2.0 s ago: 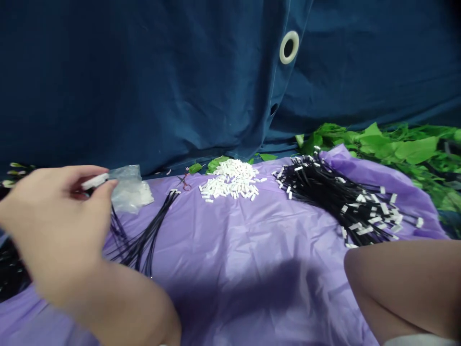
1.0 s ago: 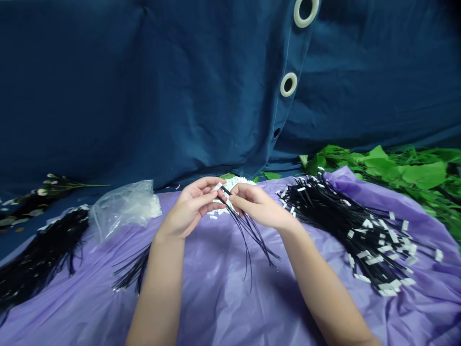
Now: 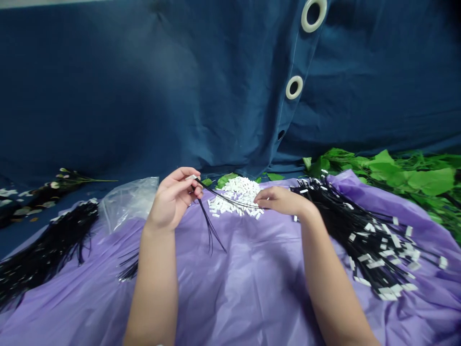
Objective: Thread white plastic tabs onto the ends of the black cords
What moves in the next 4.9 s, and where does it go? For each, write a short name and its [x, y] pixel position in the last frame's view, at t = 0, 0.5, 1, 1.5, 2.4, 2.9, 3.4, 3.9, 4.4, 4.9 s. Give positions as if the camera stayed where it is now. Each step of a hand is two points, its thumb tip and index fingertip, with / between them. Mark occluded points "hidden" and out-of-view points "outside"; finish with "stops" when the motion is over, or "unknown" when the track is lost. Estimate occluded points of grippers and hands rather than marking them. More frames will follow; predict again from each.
black cord bundle with white connector: [209, 213] [227, 222] [231, 229] [227, 239] [232, 243] [231, 242] [235, 231] [235, 232] [235, 235] [229, 232]
white plastic tab: hidden hidden [241, 190] [239, 189] [235, 193] [228, 186] [225, 178] [228, 181] [230, 184] [222, 180]
left hand: [196, 180]/[198, 174] [202, 183]/[206, 177] [215, 191]/[216, 187] [224, 185]/[224, 193] [237, 193]/[237, 199] [230, 184]/[230, 192] [224, 177]/[225, 183] [229, 179]/[230, 186] [233, 183]/[231, 190] [221, 178]/[225, 188]
right hand: [257, 205]/[256, 209] [249, 207]/[253, 204] [238, 194]/[241, 191] [235, 194]/[239, 191] [232, 202]/[234, 192] [231, 198]/[237, 192] [229, 205]/[228, 203] [233, 200]/[233, 206] [232, 201]/[236, 206] [257, 202]/[252, 203]

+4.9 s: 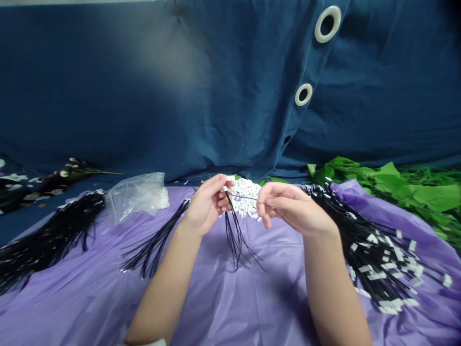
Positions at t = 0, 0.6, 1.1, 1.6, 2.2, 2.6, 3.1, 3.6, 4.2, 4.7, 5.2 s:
black cord bundle with white connector: [235, 229] [240, 232] [243, 240] [235, 235] [237, 241] [237, 242] [237, 243] [234, 244] [234, 232] [233, 233] [229, 227]
white plastic tab: [230, 179] [240, 179] [246, 197] [234, 186] [243, 197] [244, 198] [246, 199] [244, 199] [224, 180] stops
left hand: [230, 176]/[232, 186] [238, 179]/[244, 184] [250, 194]/[247, 207] [237, 183]/[233, 195] [246, 191]/[242, 208] [247, 194]/[242, 209] [249, 195]/[238, 211] [248, 196]/[236, 211] [225, 175]/[226, 187] stops
right hand: [265, 202]/[259, 202] [276, 172]/[276, 167] [247, 187]/[247, 195] [372, 153]/[354, 159] [259, 194]/[260, 197] [257, 195]/[257, 199] [257, 197]/[258, 201] [255, 198]/[254, 207] [235, 205]/[239, 208] [234, 205]/[236, 210] [254, 202]/[250, 202]

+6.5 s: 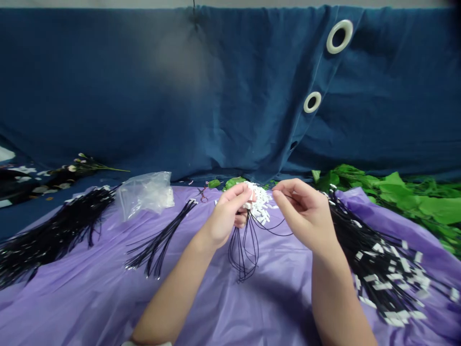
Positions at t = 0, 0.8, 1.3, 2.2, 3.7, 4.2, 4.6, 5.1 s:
black cord bundle with white connector: [247, 240] [253, 241] [254, 242] [267, 234] [248, 232] [251, 232] [247, 224] [256, 231]
white plastic tab: [251, 191] [258, 195] [258, 196] [252, 193] [238, 180] [245, 184] [239, 181] [253, 189]
left hand: [256, 188]/[250, 202] [263, 195]/[254, 211] [261, 192]/[253, 210] [255, 194]/[249, 203] [242, 176]/[241, 188] [250, 181]/[245, 193] [246, 179]/[240, 190] [257, 188]/[254, 200]
right hand: [276, 195]/[276, 197] [281, 198]/[278, 203] [282, 197]/[276, 203] [269, 189]/[262, 196] [249, 206]/[243, 205] [253, 205]/[254, 210] [314, 208]/[307, 210] [374, 170]/[372, 156]

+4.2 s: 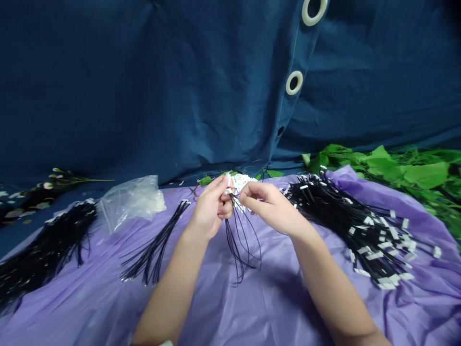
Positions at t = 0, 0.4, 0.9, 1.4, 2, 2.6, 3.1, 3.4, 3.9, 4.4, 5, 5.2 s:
black cord bundle with white connector: [240, 229] [233, 222] [243, 228] [243, 230] [244, 230] [242, 230] [244, 232] [244, 232] [243, 233] [237, 225] [236, 221] [233, 217]
white plastic tab: [228, 179] [222, 177] [238, 184] [237, 185] [236, 185] [235, 185] [241, 189] [242, 191] [241, 192] [226, 181] [220, 178] [218, 175]
left hand: [233, 175]/[230, 188] [228, 173]/[225, 186] [241, 182]/[240, 195] [239, 182]/[239, 196] unknown
right hand: [240, 200]/[242, 205] [298, 196]/[293, 198] [355, 147]/[352, 133] [273, 187]/[274, 191] [276, 185]/[277, 190] [275, 189]/[278, 194] [271, 186]/[269, 188] [264, 190]/[258, 191] [260, 189]/[252, 193] [257, 187]/[254, 186] [248, 204]/[247, 203] [288, 194]/[282, 196]

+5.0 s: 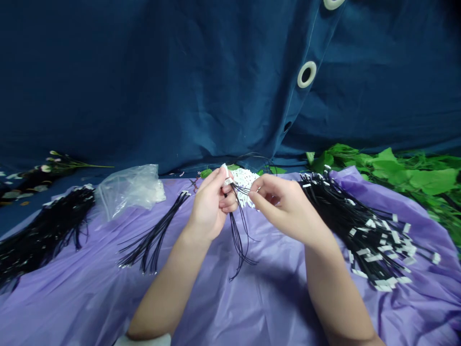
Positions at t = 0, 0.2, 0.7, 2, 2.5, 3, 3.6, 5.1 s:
black cord bundle with white connector: [239, 216] [237, 212] [247, 215] [247, 219] [247, 221] [246, 222] [240, 214] [244, 209]
white plastic tab: [225, 170] [223, 167] [240, 175] [245, 180] [246, 182] [247, 183] [222, 170] [238, 173]
left hand: [227, 166]/[230, 179] [228, 165]/[228, 179] [245, 175]/[246, 188] [251, 179]/[247, 196] [253, 181]/[247, 200] [254, 182]/[246, 201] [222, 166]/[226, 177] [241, 170]/[247, 178]
right hand: [253, 199]/[252, 198] [298, 191]/[291, 192] [411, 141]/[380, 149] [281, 178]/[280, 180] [267, 183]/[265, 182] [265, 182]/[261, 183] [244, 205]/[244, 211] [402, 174]/[378, 177]

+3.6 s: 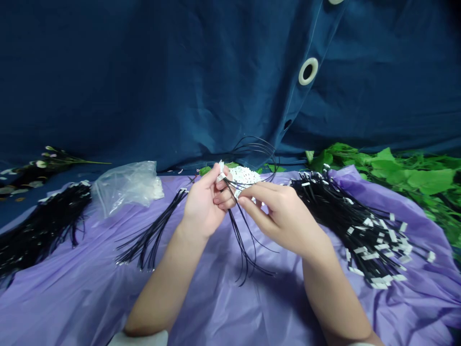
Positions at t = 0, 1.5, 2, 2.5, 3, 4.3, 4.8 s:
white plastic tab: [221, 167] [237, 170] [240, 174] [239, 176] [238, 176] [244, 177] [226, 169]
left hand: [221, 163]/[225, 174] [241, 168]/[247, 175] [244, 171]/[247, 181] [242, 174]/[244, 185] [242, 171]/[242, 184] [249, 179]/[245, 193] [228, 165]/[231, 175]
right hand: [243, 203]/[243, 209] [407, 172]/[382, 174] [269, 182]/[261, 173] [284, 176]/[281, 183] [283, 176]/[281, 184] [262, 180]/[258, 180] [257, 185]/[256, 184]

